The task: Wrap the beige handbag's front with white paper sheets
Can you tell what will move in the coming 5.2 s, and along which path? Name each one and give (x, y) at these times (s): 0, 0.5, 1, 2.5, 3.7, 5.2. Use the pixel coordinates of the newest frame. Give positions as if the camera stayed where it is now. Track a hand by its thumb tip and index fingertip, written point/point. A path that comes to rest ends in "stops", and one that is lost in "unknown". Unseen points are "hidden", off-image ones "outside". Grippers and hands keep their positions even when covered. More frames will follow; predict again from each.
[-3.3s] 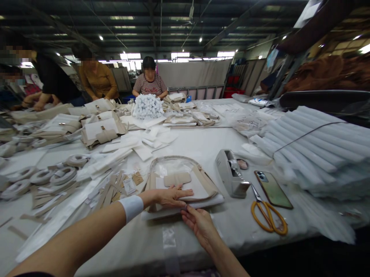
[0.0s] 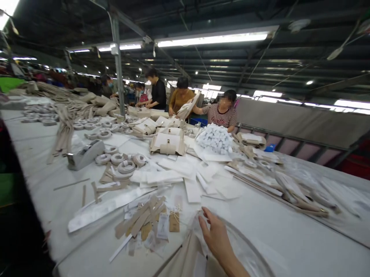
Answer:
white paper sheet: (193, 190) (191, 181) (188, 263) outside outside outside
right hand: (202, 215)/(201, 207) (192, 188)/(192, 183) (265, 227)/(253, 215) outside outside outside/(254, 257)

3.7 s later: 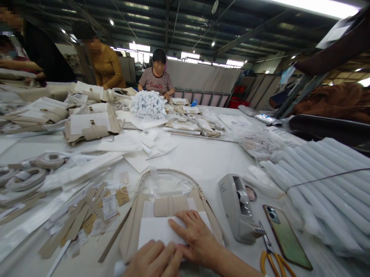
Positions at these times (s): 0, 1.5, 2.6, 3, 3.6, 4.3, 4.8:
white paper sheet: (173, 232) (177, 229) (172, 231) (174, 233) (176, 238) stops
clear plastic strip: hidden hidden (202, 269) (202, 269) outside outside outside
right hand: (172, 250)/(169, 224) (191, 185)/(183, 176) (212, 233)/(195, 227) (210, 251)/(196, 245) (206, 261)/(197, 251) (201, 247)/(198, 230) outside

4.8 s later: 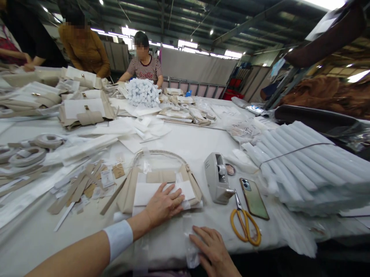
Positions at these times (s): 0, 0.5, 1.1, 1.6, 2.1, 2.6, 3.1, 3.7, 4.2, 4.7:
clear plastic strip: (190, 242) (187, 227) (191, 236) (184, 231) (183, 192) (184, 186) (184, 183) (182, 180) (183, 182) (184, 185)
left hand: (182, 208)/(185, 197) (182, 209)/(184, 198) (181, 208)/(184, 198) (181, 208)/(184, 198) (181, 206)/(181, 201) (181, 194)/(185, 190) (188, 207)/(188, 193) stops
right hand: (208, 256)/(191, 239) (192, 231)/(187, 232) (196, 238)/(190, 238) (193, 238)/(185, 242) (185, 181)/(182, 183) (185, 180)/(183, 185) (186, 180)/(185, 185) (183, 181)/(186, 181) (182, 178)/(184, 177) (233, 182)/(230, 191)

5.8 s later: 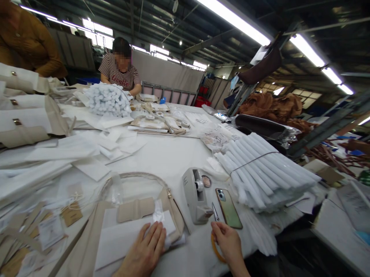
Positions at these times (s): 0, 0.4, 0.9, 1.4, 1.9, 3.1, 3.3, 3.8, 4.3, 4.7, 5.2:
white paper sheet: (136, 237) (138, 234) (139, 233) (139, 232) (140, 233) (137, 231) (138, 229) (137, 231) (135, 228) (127, 229) (126, 232)
clear plastic strip: (116, 190) (116, 190) (116, 190) (116, 190) (116, 190) (116, 190) (116, 190) (116, 190) (116, 190) (116, 190) (111, 204)
piece of clear tape: (197, 217) (193, 222) (157, 210) (160, 214) (161, 203) (156, 210) (156, 205) stops
left hand: (162, 245)/(166, 231) (163, 242)/(166, 228) (162, 242)/(165, 227) (161, 241)/(164, 226) (162, 239)/(164, 226) (160, 244)/(159, 242) (156, 245)/(162, 235) (113, 270)/(119, 236) (112, 259)/(119, 232) (109, 260)/(116, 233) (108, 259)/(115, 234)

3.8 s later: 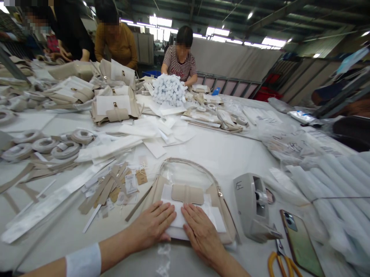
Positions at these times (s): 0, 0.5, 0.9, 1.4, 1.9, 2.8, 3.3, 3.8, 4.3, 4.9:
white paper sheet: (191, 218) (189, 214) (183, 212) (182, 214) (189, 215) (186, 213) (188, 213) (191, 214) stops
clear plastic strip: (170, 172) (170, 172) (170, 172) (167, 184) (168, 197) (170, 172) (169, 171) (159, 201) (170, 212) (167, 208)
left hand: (170, 239)/(176, 214) (169, 230)/(175, 211) (168, 229)/(173, 210) (167, 228)/(173, 211) (168, 229)/(172, 212) (168, 229)/(173, 211) (168, 229)/(173, 210) (170, 229)/(171, 221) (168, 229)/(172, 214) (163, 226)/(171, 213)
right hand: (187, 225)/(180, 209) (186, 223)/(178, 207) (173, 169)/(177, 160) (169, 169)/(170, 176) (168, 206)/(159, 198) (172, 156)/(173, 164) (171, 152)/(175, 162) (159, 212)/(148, 212) (178, 230)/(164, 221) (175, 238)/(163, 223)

